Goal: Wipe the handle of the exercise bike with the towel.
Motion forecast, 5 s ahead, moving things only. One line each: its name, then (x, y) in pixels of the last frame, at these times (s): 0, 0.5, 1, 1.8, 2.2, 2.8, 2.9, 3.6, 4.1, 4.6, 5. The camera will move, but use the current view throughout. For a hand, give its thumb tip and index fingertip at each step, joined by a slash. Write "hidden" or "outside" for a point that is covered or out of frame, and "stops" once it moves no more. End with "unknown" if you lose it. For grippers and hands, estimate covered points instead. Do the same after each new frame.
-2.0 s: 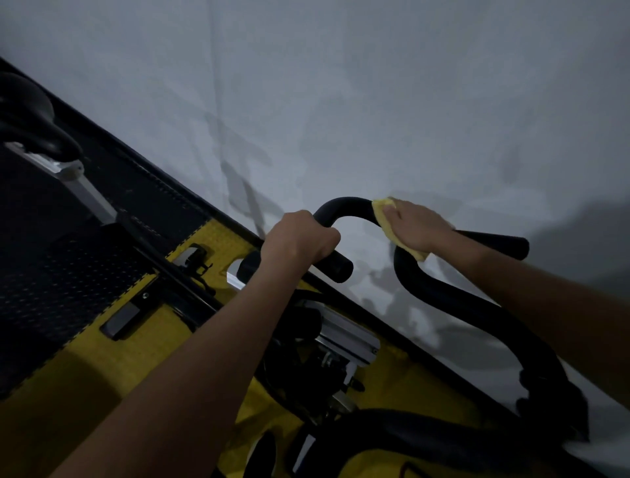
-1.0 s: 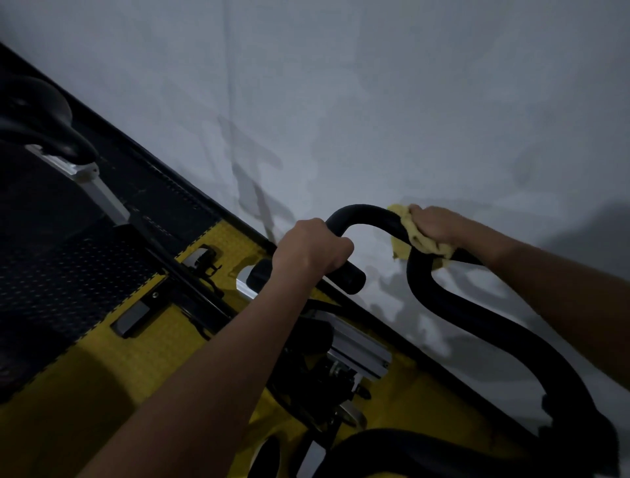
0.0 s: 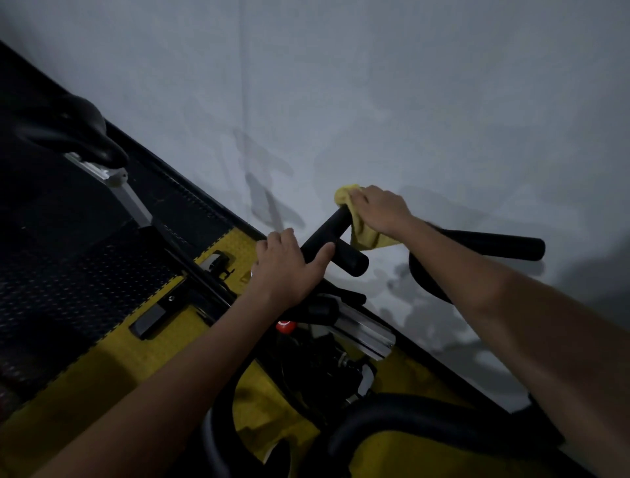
yellow towel: (358, 219) (314, 229) (343, 234) (352, 223) (335, 228) (401, 227) (405, 224) (363, 216) (455, 251) (450, 254) (404, 223)
left hand: (330, 245)/(295, 238) (324, 268)/(285, 255) (318, 267)/(279, 266) (311, 270)/(278, 267) (316, 270)/(280, 255) (316, 269)/(299, 229) (316, 273)/(303, 234) (323, 271)/(310, 256) (354, 238)/(342, 219) (349, 222)/(344, 216) (348, 225)/(343, 219)
right hand: (355, 190)/(359, 200) (312, 223)/(325, 239) (313, 225)/(333, 233) (320, 214)/(340, 224) (317, 212)/(337, 230) (388, 214)/(408, 225) (396, 228)/(414, 227) (351, 185)/(361, 211) (444, 220)/(463, 238) (440, 215)/(455, 234) (397, 193)/(399, 216)

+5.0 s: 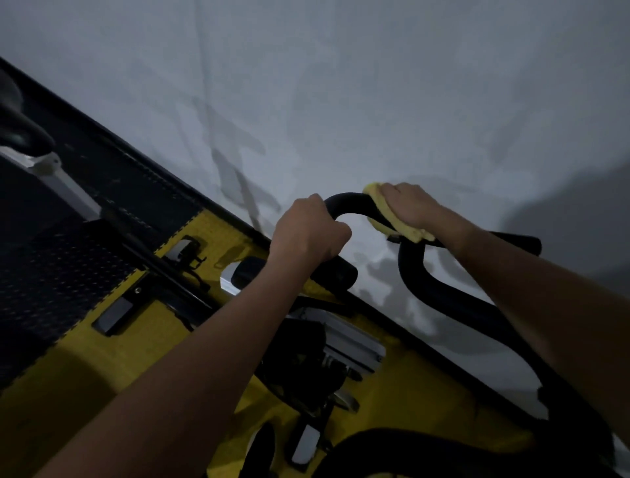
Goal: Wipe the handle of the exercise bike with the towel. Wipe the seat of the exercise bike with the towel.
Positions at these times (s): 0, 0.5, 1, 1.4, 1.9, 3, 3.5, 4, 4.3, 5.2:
yellow towel: (390, 217) (341, 228) (281, 238) (351, 217) (280, 246) (252, 249) (163, 167) (25, 134) outside outside
left hand: (331, 227)/(325, 219) (289, 236)/(278, 266) (268, 254)/(257, 252) (252, 274)/(245, 269) (262, 303)/(242, 284) (236, 295)/(224, 289) (114, 145)/(123, 166) outside outside outside
right hand: (384, 184)/(384, 209) (312, 189)/(323, 214) (281, 224)/(299, 251) (329, 186)/(339, 209) (277, 242)/(289, 251) (248, 231)/(278, 250) (151, 80)/(142, 121) outside/(23, 87) outside/(18, 49) outside

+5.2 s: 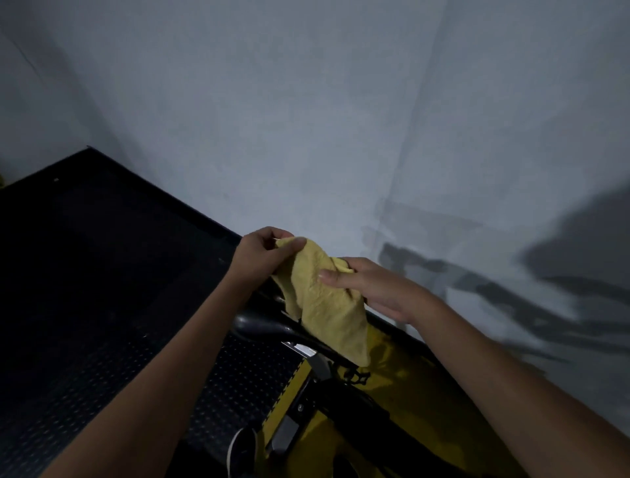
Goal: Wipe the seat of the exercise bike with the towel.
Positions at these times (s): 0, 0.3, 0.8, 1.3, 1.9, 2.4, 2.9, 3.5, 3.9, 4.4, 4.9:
yellow towel: (323, 296) (312, 268) (295, 262) (296, 244) (301, 277) (288, 315) (274, 316) (259, 285) (276, 304) (270, 298) (255, 282)
left hand: (306, 242)/(295, 243) (272, 210)/(281, 255) (277, 247)/(285, 237) (286, 213)/(283, 212) (279, 238)/(270, 244) (254, 277)/(249, 280) (234, 281)/(246, 300) (229, 284)/(236, 302) stops
right hand: (319, 277)/(314, 278) (305, 247)/(314, 221) (288, 272)/(324, 247) (313, 250)/(329, 239) (315, 242)/(321, 242) (290, 293)/(299, 271) (277, 322)/(287, 281) (259, 275)/(267, 253) (280, 300)/(290, 271) (274, 296)/(284, 268) (257, 267)/(269, 253)

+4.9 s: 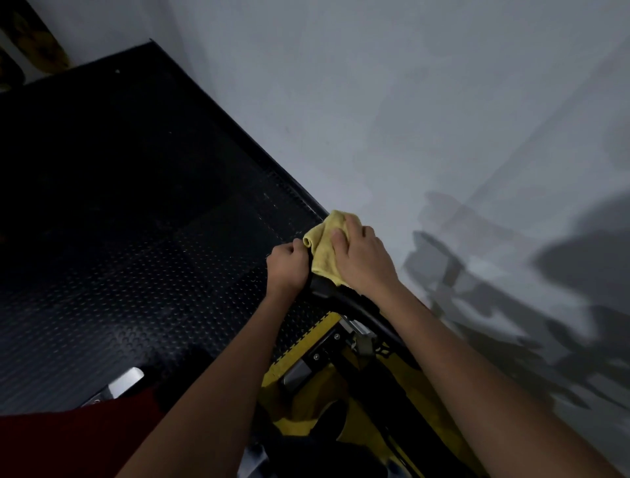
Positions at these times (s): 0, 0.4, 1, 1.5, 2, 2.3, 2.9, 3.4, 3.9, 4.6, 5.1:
yellow towel: (327, 246) (354, 287) (363, 305) (349, 277) (338, 249) (363, 301) (364, 308) (339, 253) (334, 239) (330, 237) (348, 271)
left hand: (297, 241)/(301, 262) (300, 237)/(305, 262) (319, 238)/(320, 235) (316, 237)/(320, 241) (315, 238)/(319, 242) (314, 233)/(319, 234) (312, 234)/(317, 237) (312, 236)/(318, 244) (312, 234)/(317, 245) (310, 233)/(314, 248) (310, 234)/(316, 240)
right hand: (336, 231)/(348, 216) (364, 286)/(373, 253) (376, 304)/(379, 270) (359, 280)/(366, 247) (344, 241)/(358, 217) (373, 299)/(380, 266) (372, 308)/(382, 272) (344, 252)/(362, 225) (339, 227)/(352, 209) (337, 228)/(351, 212) (350, 264)/(365, 242)

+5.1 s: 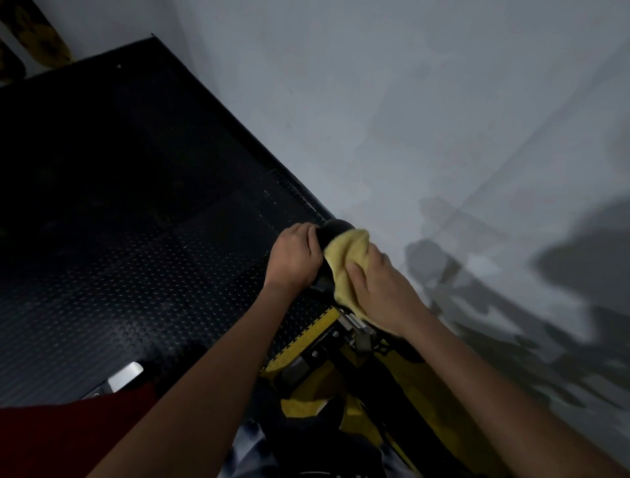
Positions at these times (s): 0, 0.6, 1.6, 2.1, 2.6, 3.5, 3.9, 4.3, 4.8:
yellow towel: (346, 268) (349, 276) (334, 238) (343, 251) (357, 295) (314, 233) (342, 267) (318, 227) (348, 277)
left hand: (309, 231)/(316, 236) (308, 230)/(315, 232) (307, 230)/(310, 246) (306, 229)/(312, 235) (307, 228)/(313, 239) (305, 230)/(309, 244) stops
right hand: (349, 260)/(365, 239) (353, 275)/(372, 245) (339, 236)/(359, 222) (346, 239)/(360, 239) (360, 291)/(375, 265) (316, 218)/(319, 225) (346, 276)/(356, 242) (325, 214)/(329, 211) (346, 286)/(366, 245)

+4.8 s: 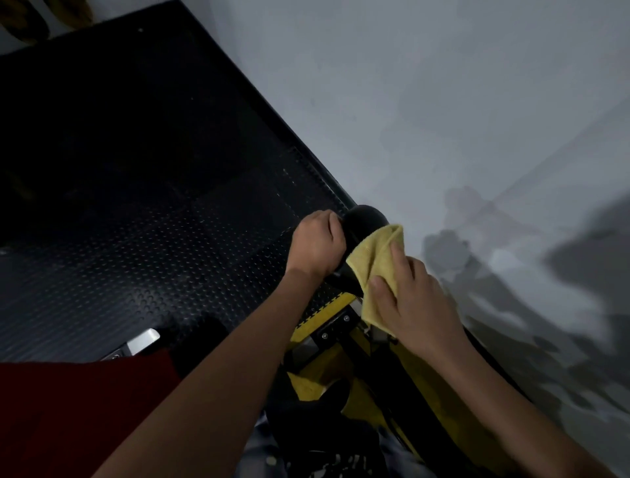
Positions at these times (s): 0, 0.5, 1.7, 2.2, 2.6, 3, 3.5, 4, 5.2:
yellow towel: (376, 269) (360, 230) (343, 208) (365, 237) (370, 249) (344, 213) (365, 239) (388, 283) (370, 244)
right hand: (375, 279)/(397, 237) (366, 243)/(360, 214) (351, 205)/(355, 190) (364, 239)/(380, 210) (372, 259)/(386, 227) (351, 204)/(355, 194) (363, 248)/(379, 217) (389, 288)/(402, 254) (370, 254)/(390, 226)

